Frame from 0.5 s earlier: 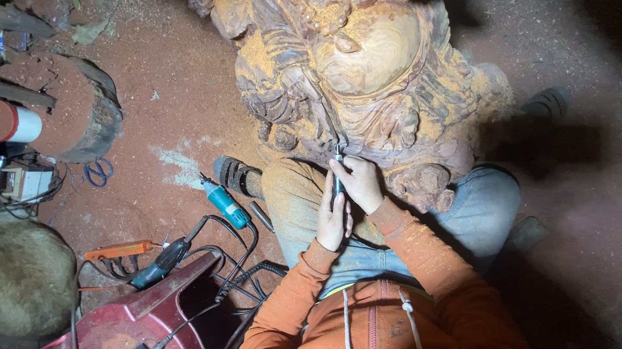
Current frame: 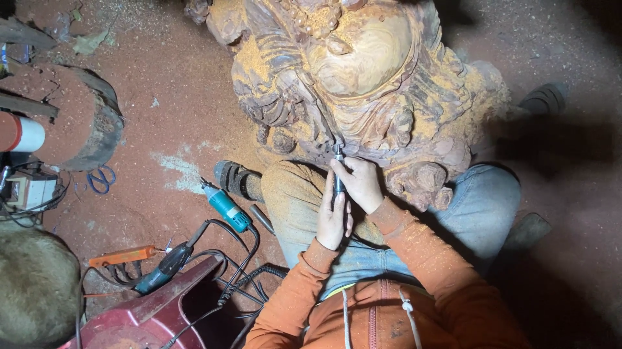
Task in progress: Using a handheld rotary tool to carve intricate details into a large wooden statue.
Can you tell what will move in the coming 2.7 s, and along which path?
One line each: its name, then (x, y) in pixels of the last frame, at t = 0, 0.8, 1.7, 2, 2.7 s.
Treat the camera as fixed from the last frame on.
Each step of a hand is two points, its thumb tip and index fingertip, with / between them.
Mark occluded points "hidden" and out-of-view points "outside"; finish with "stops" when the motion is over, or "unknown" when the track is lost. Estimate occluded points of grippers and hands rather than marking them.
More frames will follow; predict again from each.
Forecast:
black handheld rotary tool: (337, 178) (340, 178) (335, 196) (337, 204) (339, 209)
left hand: (338, 193)/(328, 170) (341, 193)/(331, 169) (334, 212)/(322, 183) (336, 222)/(324, 192) (340, 222)/(340, 205)
right hand: (332, 161)/(341, 178) (335, 161)/(345, 179) (339, 175)/(331, 178) (339, 180)/(329, 181) (343, 188)/(337, 187)

